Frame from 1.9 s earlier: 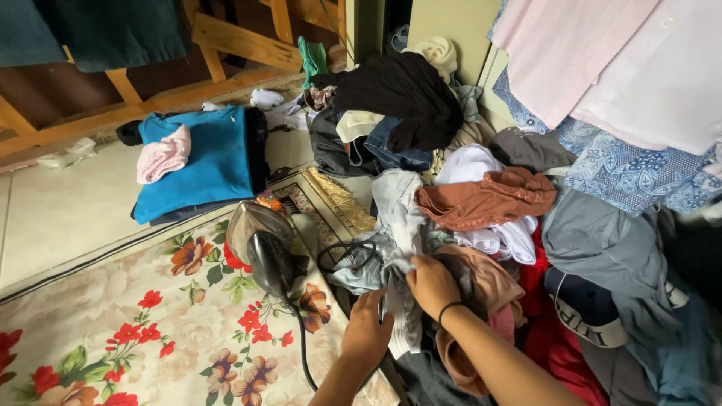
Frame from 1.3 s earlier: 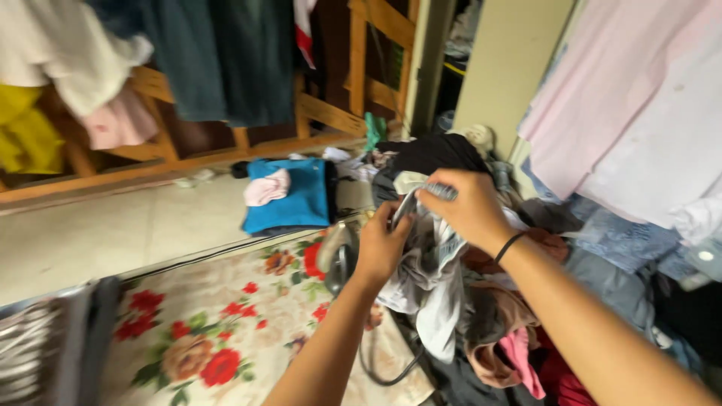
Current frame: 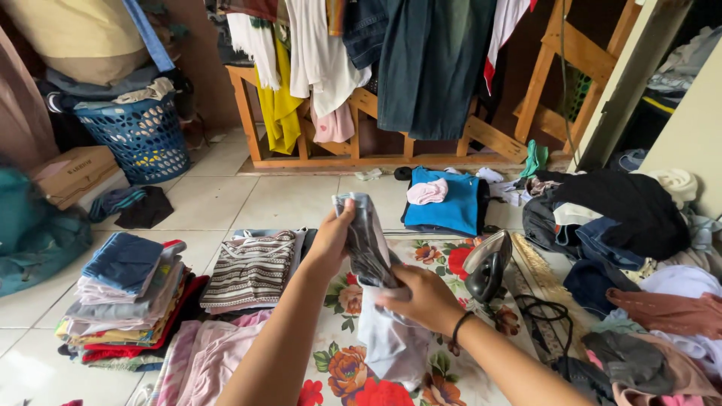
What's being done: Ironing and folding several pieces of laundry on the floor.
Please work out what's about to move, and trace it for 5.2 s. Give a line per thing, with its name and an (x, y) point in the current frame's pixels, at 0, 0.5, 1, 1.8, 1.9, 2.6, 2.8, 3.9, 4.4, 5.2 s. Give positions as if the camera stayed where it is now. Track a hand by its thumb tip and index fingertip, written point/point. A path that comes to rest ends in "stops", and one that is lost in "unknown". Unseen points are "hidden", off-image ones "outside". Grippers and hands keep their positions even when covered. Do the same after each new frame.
grey and pink leaf-print shorts: (384, 299) (380, 282) (379, 289) (380, 277) (390, 269) (400, 297) (406, 293) (374, 262) (429, 275) (388, 283)
left hand: (352, 202)/(363, 209) (374, 196)/(390, 206) (376, 267)/(368, 268) (383, 256)/(373, 254) (378, 236)/(377, 233) (404, 250)/(398, 262) (386, 237)/(398, 247) (307, 192)/(305, 195) (405, 258)/(399, 247) (369, 198)/(363, 192)
right hand: (380, 300)/(385, 281) (389, 251)/(382, 239) (395, 258)/(394, 255) (410, 231)/(403, 218) (414, 273)/(403, 231) (433, 243)/(424, 239) (445, 254)/(427, 243) (452, 250)/(438, 259) (422, 212)/(417, 203) (394, 250)/(406, 237)

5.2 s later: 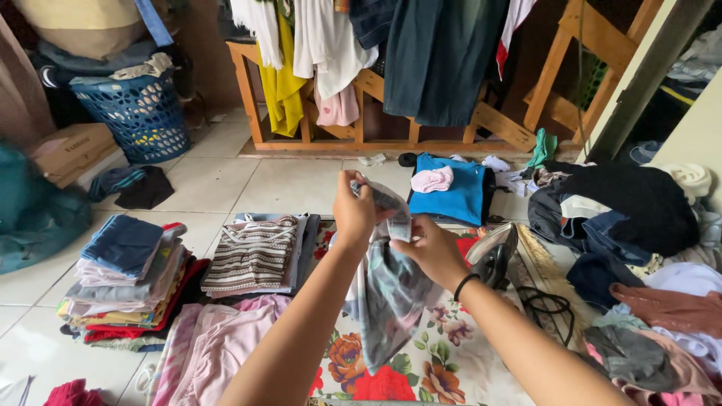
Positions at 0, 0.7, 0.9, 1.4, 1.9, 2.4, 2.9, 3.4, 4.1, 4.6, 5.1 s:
grey and pink leaf-print shorts: (386, 276) (424, 298) (400, 265) (406, 288) (376, 280) (399, 277) (367, 233) (433, 291) (356, 273) (371, 261) (382, 301)
left hand: (368, 186)/(361, 179) (382, 269)/(388, 257) (349, 292)/(350, 290) (401, 217)/(398, 210) (364, 209)/(362, 207) (376, 173)/(387, 176) (348, 156)/(356, 151) (390, 244)/(391, 236) (327, 185)/(328, 184) (265, 198)/(284, 199) (391, 213)/(396, 224)
right hand: (394, 241)/(407, 228) (420, 203)/(415, 203) (449, 182)/(442, 186) (411, 218)/(408, 193) (406, 204)/(402, 205) (414, 202)/(415, 196) (413, 223)/(404, 221) (428, 206)/(414, 203) (411, 249)/(401, 238) (507, 201)/(504, 200) (395, 211)/(378, 195)

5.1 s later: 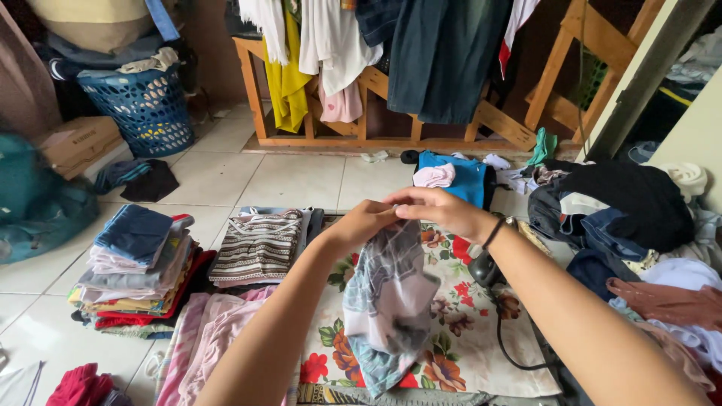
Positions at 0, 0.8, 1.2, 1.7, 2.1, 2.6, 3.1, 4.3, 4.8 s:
grey and pink leaf-print shorts: (389, 299) (413, 293) (442, 276) (456, 287) (444, 282) (435, 297) (437, 296) (391, 246) (386, 271)
left hand: (399, 212)/(403, 222) (356, 229)/(361, 230) (363, 263)/(368, 261) (436, 246)/(442, 249) (417, 237)/(426, 241) (399, 258)/(401, 256) (366, 270)/(377, 267) (294, 205)/(275, 205) (309, 204)/(293, 215)
right hand: (404, 209)/(387, 194) (469, 234)/(475, 233) (494, 174)/(487, 180) (482, 167)/(476, 177) (477, 183)/(472, 191) (490, 193)/(485, 215) (512, 195)/(508, 200) (505, 211)/(506, 190) (453, 219)/(457, 213)

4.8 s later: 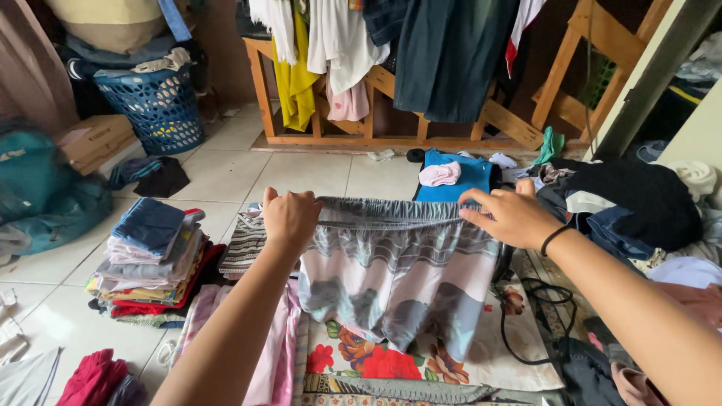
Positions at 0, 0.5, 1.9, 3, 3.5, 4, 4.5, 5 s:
grey and pink leaf-print shorts: (397, 271) (411, 253) (413, 263) (396, 265) (403, 271) (419, 234) (416, 255) (417, 267)
left hand: (322, 204)/(306, 215) (310, 196)/(293, 207) (338, 224)/(330, 206) (309, 194)/(308, 196) (313, 207)/(330, 214) (325, 194)/(314, 192) (322, 186)/(328, 167) (412, 183)/(424, 167)
right hand: (464, 220)/(468, 214) (507, 206)/(524, 198) (518, 200)/(518, 196) (486, 218)/(496, 214) (494, 224)/(491, 218) (506, 183)/(516, 177) (514, 203)/(502, 197) (450, 187)/(436, 178)

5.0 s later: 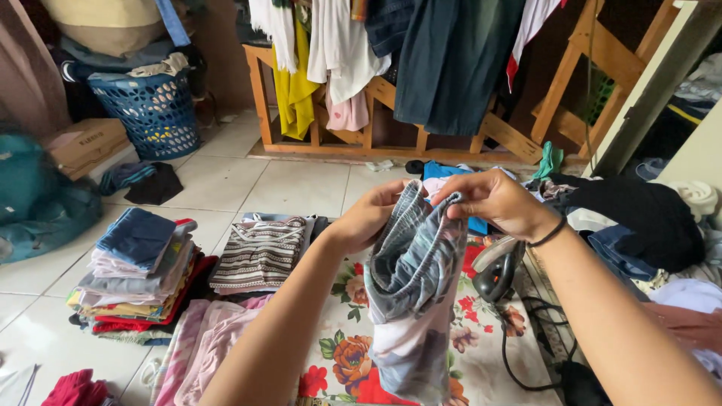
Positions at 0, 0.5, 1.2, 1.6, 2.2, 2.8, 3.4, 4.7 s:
grey and pink leaf-print shorts: (415, 293) (408, 291) (454, 277) (411, 278) (406, 277) (395, 186) (391, 292) (392, 306)
left hand: (411, 204)/(424, 188) (417, 225)/(420, 210) (411, 247)/(397, 214) (396, 209)/(401, 173) (363, 216)/(367, 205) (363, 156)/(366, 147) (368, 357)/(372, 348) (361, 329)/(348, 329)
right hand: (451, 210)/(436, 201) (434, 214)/(419, 207) (501, 185)/(492, 184) (486, 197)/(475, 183) (461, 205)/(454, 196) (431, 157)/(431, 148) (430, 365)/(428, 351) (428, 335)/(438, 340)

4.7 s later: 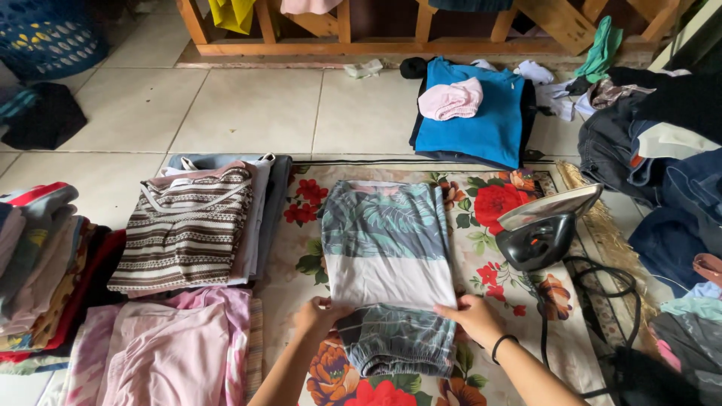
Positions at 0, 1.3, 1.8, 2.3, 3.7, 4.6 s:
left hand: (349, 308)/(332, 305) (344, 207)/(338, 209) (340, 196)/(327, 208) (334, 186)/(337, 195) (388, 342)/(371, 306) (502, 267)/(494, 245)
right hand: (437, 312)/(450, 313) (428, 202)/(436, 205) (438, 202)/(443, 205) (438, 201)/(443, 202) (440, 297)/(464, 281) (530, 246)/(554, 242)

